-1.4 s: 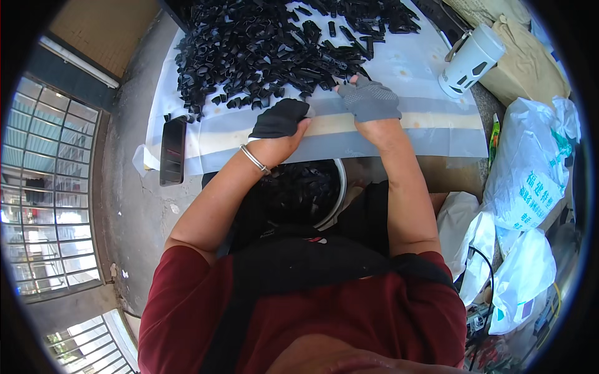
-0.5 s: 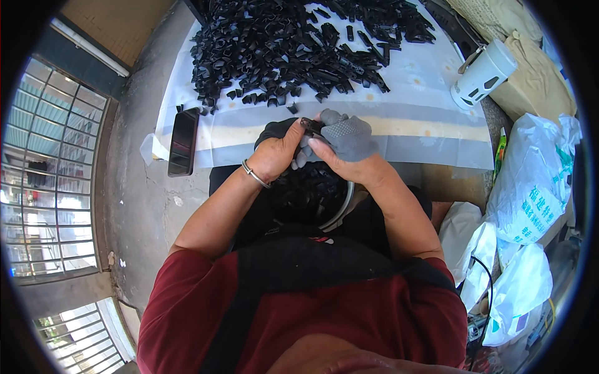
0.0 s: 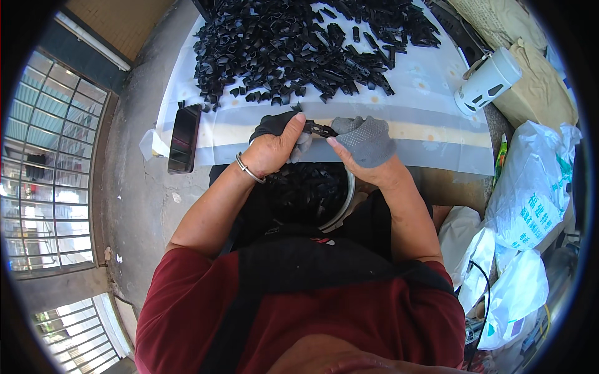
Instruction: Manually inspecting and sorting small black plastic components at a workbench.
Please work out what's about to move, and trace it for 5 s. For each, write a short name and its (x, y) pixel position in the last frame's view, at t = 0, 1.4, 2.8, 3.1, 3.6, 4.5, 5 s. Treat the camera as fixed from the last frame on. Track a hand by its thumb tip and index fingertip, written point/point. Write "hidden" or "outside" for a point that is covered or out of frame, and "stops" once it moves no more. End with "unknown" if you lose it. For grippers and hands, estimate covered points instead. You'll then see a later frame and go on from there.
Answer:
left hand: (300, 114)/(305, 136) (297, 117)/(300, 111) (285, 115)/(298, 137) (291, 117)/(294, 137) (289, 114)/(297, 137) (310, 115)/(304, 108) (305, 117)/(309, 111)
right hand: (329, 143)/(338, 130) (345, 104)/(333, 92) (317, 140)/(319, 125) (316, 143)/(320, 126) (317, 147)/(324, 129) (331, 90)/(325, 79) (359, 77)/(361, 69)

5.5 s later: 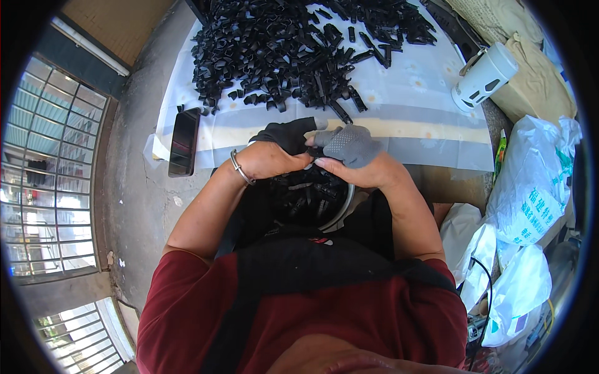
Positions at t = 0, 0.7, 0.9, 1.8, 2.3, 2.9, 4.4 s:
long black plastic clip: (315, 152) (314, 137) (313, 139) hidden hidden hidden hidden
long black plastic clip: (341, 112) (341, 112) (341, 112) hidden hidden (331, 112) (315, 128)
left hand: (311, 151)/(317, 130) (292, 123)/(297, 138) (295, 124)/(299, 138) (311, 108)/(309, 96) (301, 114)/(302, 100) (301, 115)/(297, 104) (296, 125)/(306, 137)
right hand: (323, 152)/(319, 133) (320, 149)/(320, 132) (320, 153)/(327, 136) (344, 122)/(339, 111) (350, 116)/(349, 105) (329, 124)/(335, 114) (315, 142)/(319, 130)

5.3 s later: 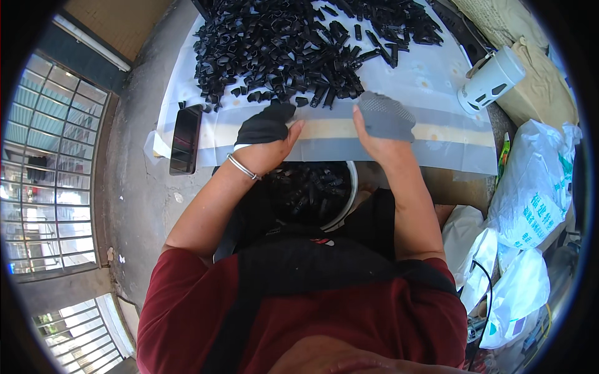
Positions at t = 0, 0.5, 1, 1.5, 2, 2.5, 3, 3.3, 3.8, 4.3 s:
long black plastic clip: hidden hidden (313, 139) (316, 135) (308, 155) hidden hidden hidden hidden hidden
long black plastic clip: hidden hidden hidden hidden hidden hidden (311, 153) (317, 145) (318, 140) (318, 137)
left hand: (299, 121)/(294, 120) (300, 114)/(297, 104) (310, 136)/(316, 144) (296, 117)/(306, 136) (302, 135)/(295, 144) (284, 114)/(281, 103) (303, 150)/(311, 125) (304, 157)/(311, 147) (297, 126)/(304, 142) (302, 124)/(303, 142)
right hand: (348, 114)/(357, 107) (359, 117)/(361, 108) (317, 148)/(321, 132) (327, 148)/(331, 134) (322, 153)/(321, 137) (356, 100)/(358, 89) (318, 163)/(313, 146) (315, 157)/(321, 138) (326, 152)/(333, 137) (327, 148)/(336, 137)

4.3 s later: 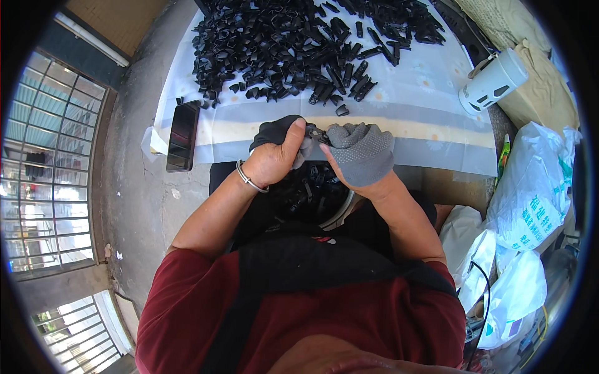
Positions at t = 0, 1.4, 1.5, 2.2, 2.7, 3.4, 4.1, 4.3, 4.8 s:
long black plastic clip: (359, 85) (345, 110) (342, 116) (311, 139) (322, 140) hidden hidden hidden hidden
long black plastic clip: (365, 91) (365, 91) (365, 91) (365, 91) (365, 91) (365, 91) (329, 131) (318, 146) (310, 136)
left hand: (302, 122)/(303, 140) (308, 126)/(316, 110) (306, 126)/(313, 110) (296, 130)/(314, 135) (304, 124)/(308, 149) (332, 125)/(330, 112) (308, 126)/(312, 108) (309, 143)/(311, 116) (293, 123)/(305, 133)
right hand: (327, 146)/(336, 135) (355, 123)/(356, 115) (351, 126)/(352, 117) (311, 150)/(317, 134) (329, 153)/(335, 135) (368, 92)/(368, 81) (331, 137)/(329, 118) (316, 152)/(309, 129) (310, 148)/(312, 129)

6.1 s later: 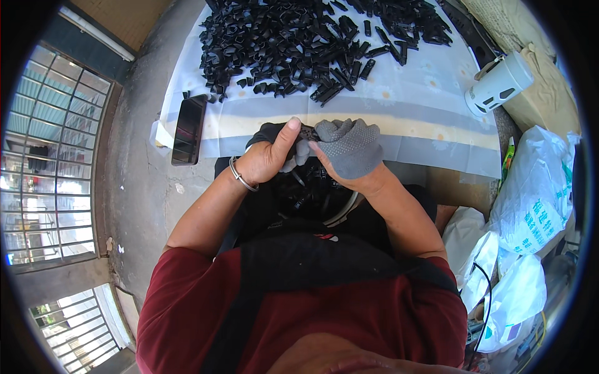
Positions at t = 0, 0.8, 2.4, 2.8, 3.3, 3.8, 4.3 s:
long black plastic clip: hidden hidden (314, 124) (316, 130) (317, 127) (306, 142) hidden
left hand: (296, 119)/(302, 152) (319, 87)/(321, 77) (307, 116)/(311, 120) (305, 116)/(319, 125) (297, 108)/(307, 128) (301, 118)/(293, 125) (288, 99)/(287, 89)
right hand: (314, 144)/(324, 133) (322, 114)/(327, 102) (316, 138)/(324, 116) (315, 140)/(319, 122) (325, 140)/(331, 124) (312, 144)/(317, 131) (339, 104)/(335, 94)

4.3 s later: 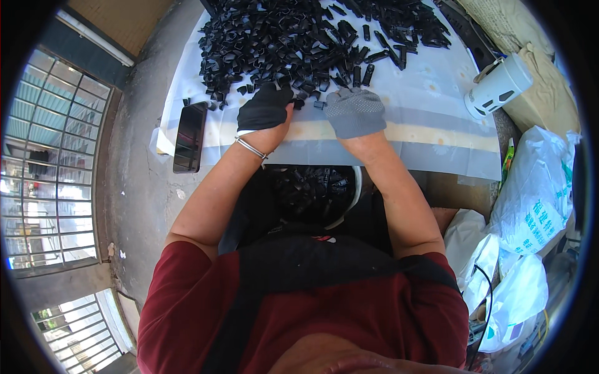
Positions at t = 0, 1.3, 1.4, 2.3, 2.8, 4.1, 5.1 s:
long black plastic clip: hidden (316, 131) (314, 132) (307, 139) (306, 140) hidden hidden
long black plastic clip: (344, 89) (344, 89) (344, 89) (344, 89) (344, 89) (315, 123) (313, 140)
left hand: (289, 105)/(288, 95) (310, 123)/(315, 135) (305, 119)/(314, 130) (302, 126)/(300, 139) (301, 132)/(300, 141) (307, 131)/(301, 117) (309, 126)/(309, 141)
right hand: (340, 109)/(336, 100) (315, 141)/(321, 131) (316, 139)/(323, 131) (314, 151)/(317, 141) (315, 154)/(317, 143) (327, 134)/(326, 121) (314, 150)/(320, 136)

